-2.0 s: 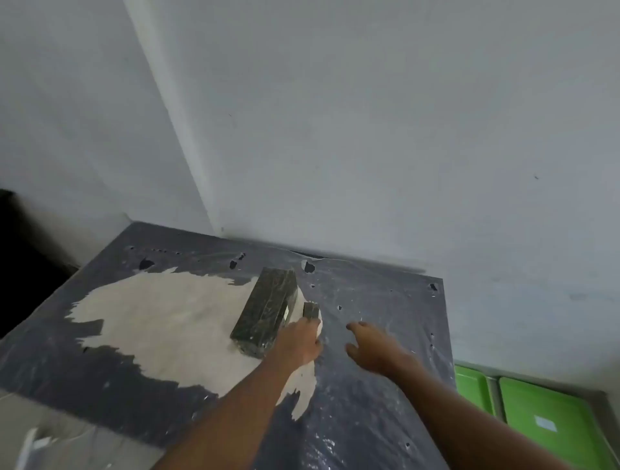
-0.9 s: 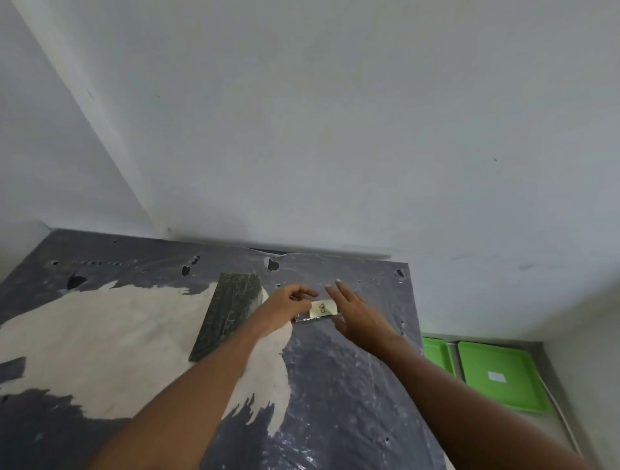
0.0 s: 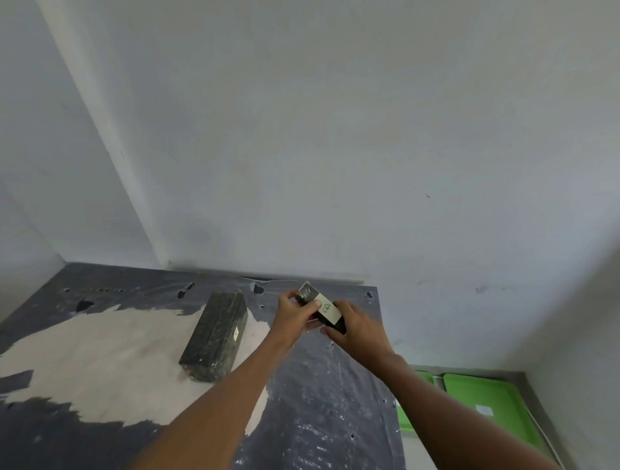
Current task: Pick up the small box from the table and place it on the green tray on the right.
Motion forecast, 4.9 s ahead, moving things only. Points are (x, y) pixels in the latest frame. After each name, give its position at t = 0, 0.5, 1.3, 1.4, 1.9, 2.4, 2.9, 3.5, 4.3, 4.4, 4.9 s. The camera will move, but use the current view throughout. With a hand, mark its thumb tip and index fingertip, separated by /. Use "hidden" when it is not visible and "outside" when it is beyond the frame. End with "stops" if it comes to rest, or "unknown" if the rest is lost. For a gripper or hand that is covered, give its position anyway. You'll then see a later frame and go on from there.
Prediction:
small black box labeled B: (322, 307) (295, 309) (316, 316) (327, 324) (456, 351) (541, 368) (542, 358) (503, 396) (476, 396) (473, 393) (473, 391)
left hand: (319, 304)/(304, 295) (306, 297)/(310, 283) (307, 312)/(309, 305) (319, 319)/(321, 312) (430, 339)/(431, 338) (524, 366)/(514, 358) (502, 354)/(500, 350) (475, 394)/(473, 389) (456, 397)/(455, 392) (454, 396)/(453, 391) (450, 398)/(449, 392)
right hand: (323, 329)/(332, 307) (317, 311)/(306, 271) (326, 328)/(325, 305) (338, 338)/(334, 313) (470, 362)/(460, 336) (552, 381)/(540, 355) (554, 366)/(541, 349) (510, 402)/(502, 390) (482, 400)/(476, 391) (479, 396)/(474, 388) (479, 399)/(474, 386)

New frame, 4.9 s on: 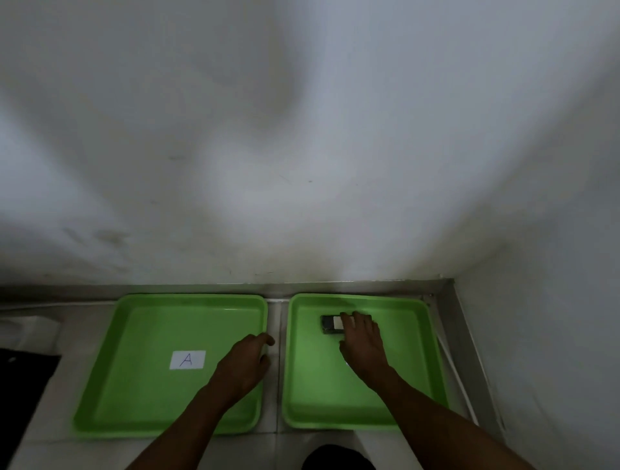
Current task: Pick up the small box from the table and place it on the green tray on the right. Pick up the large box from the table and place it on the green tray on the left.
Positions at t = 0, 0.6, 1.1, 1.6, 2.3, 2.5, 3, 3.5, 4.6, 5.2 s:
left hand: (268, 354)/(273, 339) (206, 400)/(225, 368) unknown
right hand: (348, 340)/(347, 313) (293, 400)/(304, 356) unknown

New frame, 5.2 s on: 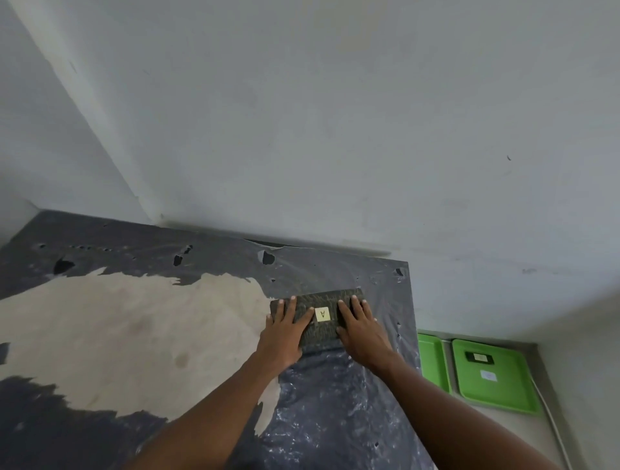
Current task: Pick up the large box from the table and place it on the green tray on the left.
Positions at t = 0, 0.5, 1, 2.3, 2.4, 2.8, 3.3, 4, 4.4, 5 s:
large black wrapped box labeled A: (319, 319) (315, 317) (320, 324) (364, 366) (376, 372) (447, 415) (539, 425) (471, 387) (435, 362) (417, 348)
left hand: (298, 349)/(309, 306) (294, 337)/(302, 301) (327, 323)/(300, 305) (350, 413)/(349, 337) (364, 418)/(365, 341) outside/(434, 384) outside/(538, 396) (471, 413)/(464, 366) (430, 383)/(432, 348) (410, 358)/(412, 330)
right hand: (335, 327)/(342, 298) (326, 349)/(329, 294) (335, 331)/(342, 321) (395, 417)/(394, 339) (410, 428)/(411, 347) outside/(524, 400) outside (510, 414)/(513, 377) (458, 387)/(465, 360) (436, 360)/(440, 342)

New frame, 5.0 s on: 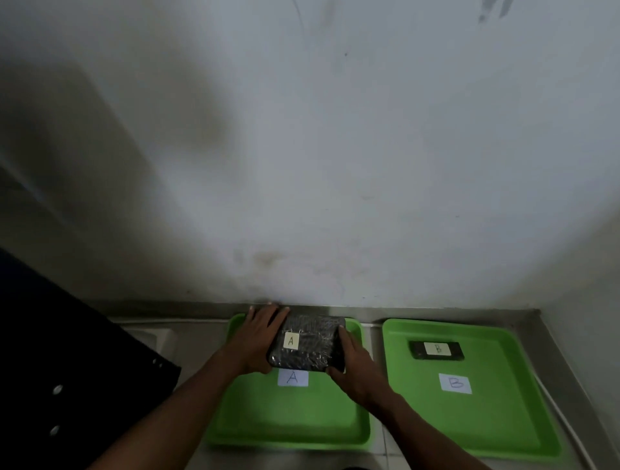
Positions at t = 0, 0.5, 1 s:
large black wrapped box labeled A: (302, 342) (290, 336) (286, 339)
left hand: (275, 368)/(283, 304) (265, 359)/(273, 313) (268, 357)/(268, 315)
right hand: (325, 366)/(337, 324) (314, 351)/(323, 320) (321, 357)/(326, 328)

